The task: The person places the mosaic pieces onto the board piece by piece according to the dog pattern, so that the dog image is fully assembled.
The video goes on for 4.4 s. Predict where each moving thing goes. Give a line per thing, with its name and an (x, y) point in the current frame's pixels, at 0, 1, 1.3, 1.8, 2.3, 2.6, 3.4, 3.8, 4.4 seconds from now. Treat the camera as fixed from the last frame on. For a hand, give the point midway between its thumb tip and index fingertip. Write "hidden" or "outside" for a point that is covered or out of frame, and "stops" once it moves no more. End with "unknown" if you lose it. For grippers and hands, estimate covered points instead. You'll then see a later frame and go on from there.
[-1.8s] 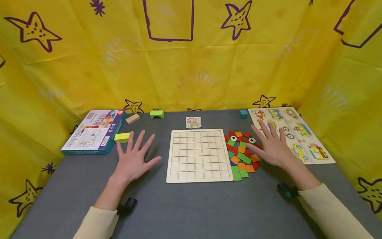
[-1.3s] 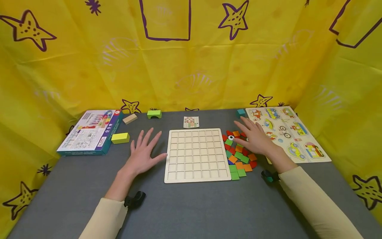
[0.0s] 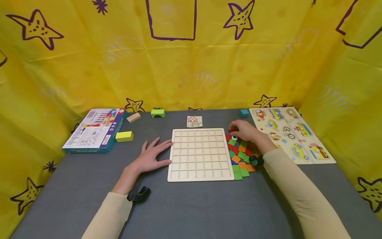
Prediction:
red quarter-circle tile: (228, 137) (228, 135) (225, 134) (205, 132) (187, 131) (184, 133) stops
right hand: (228, 133) (226, 137) (223, 132) (204, 130) (185, 130) (182, 132) (185, 131) (210, 128) (236, 133)

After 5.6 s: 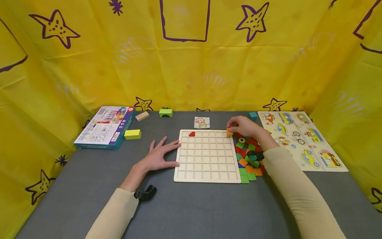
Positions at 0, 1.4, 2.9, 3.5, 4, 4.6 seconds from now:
orange square tile: (230, 132) (199, 134) stops
red quarter-circle tile: (238, 135) hidden (238, 134) (215, 132) (205, 134) (206, 134)
right hand: (226, 130) (198, 131) (234, 132) (212, 130) (202, 132) (211, 131)

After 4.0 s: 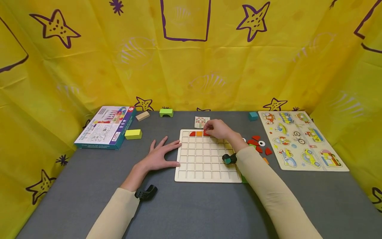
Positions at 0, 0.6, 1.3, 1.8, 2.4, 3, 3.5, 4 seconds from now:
red quarter-circle tile: hidden hidden (256, 139) (256, 137) (252, 134) (226, 132) (198, 134) (186, 138)
right hand: (202, 132) (211, 130) (250, 132) (254, 137) (250, 134) (224, 132) (198, 133) (183, 138)

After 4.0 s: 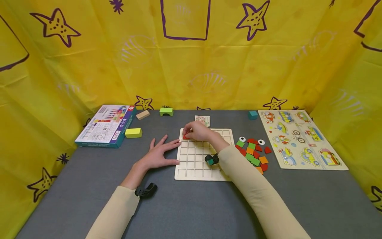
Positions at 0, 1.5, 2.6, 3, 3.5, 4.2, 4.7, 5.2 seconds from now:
green square tile: (241, 143) (241, 143) (241, 143) (241, 143) (240, 144) (244, 143) (241, 140) (212, 139)
right hand: (182, 137) (212, 130) (248, 139) (249, 140) (240, 143) (241, 145) (238, 139) (209, 138)

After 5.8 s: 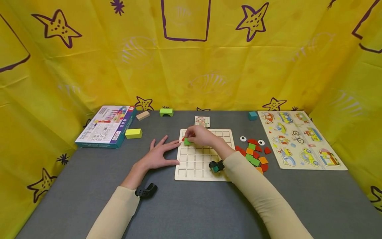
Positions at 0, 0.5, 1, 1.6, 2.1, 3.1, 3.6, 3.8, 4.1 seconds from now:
red quarter-circle tile: (243, 153) (243, 153) (243, 153) (243, 153) (243, 153) (242, 151) (238, 149) (228, 148) (216, 148)
right hand: (184, 140) (181, 143) (190, 138) (220, 139) (234, 145) (242, 153) (236, 148) (227, 148) (215, 148)

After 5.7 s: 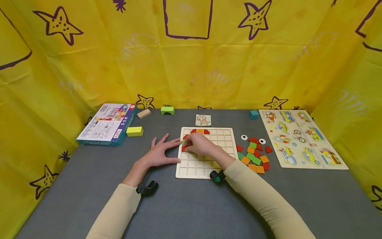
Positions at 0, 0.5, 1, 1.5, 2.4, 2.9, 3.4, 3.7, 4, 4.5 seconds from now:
round white eye tile: (245, 137) (245, 137) hidden hidden hidden (244, 137) (244, 137) (241, 136) (232, 133) (217, 135)
right hand: (182, 150) (187, 147) (214, 141) (234, 143) (237, 146) (243, 138) (241, 137) (238, 136) (230, 133) (214, 134)

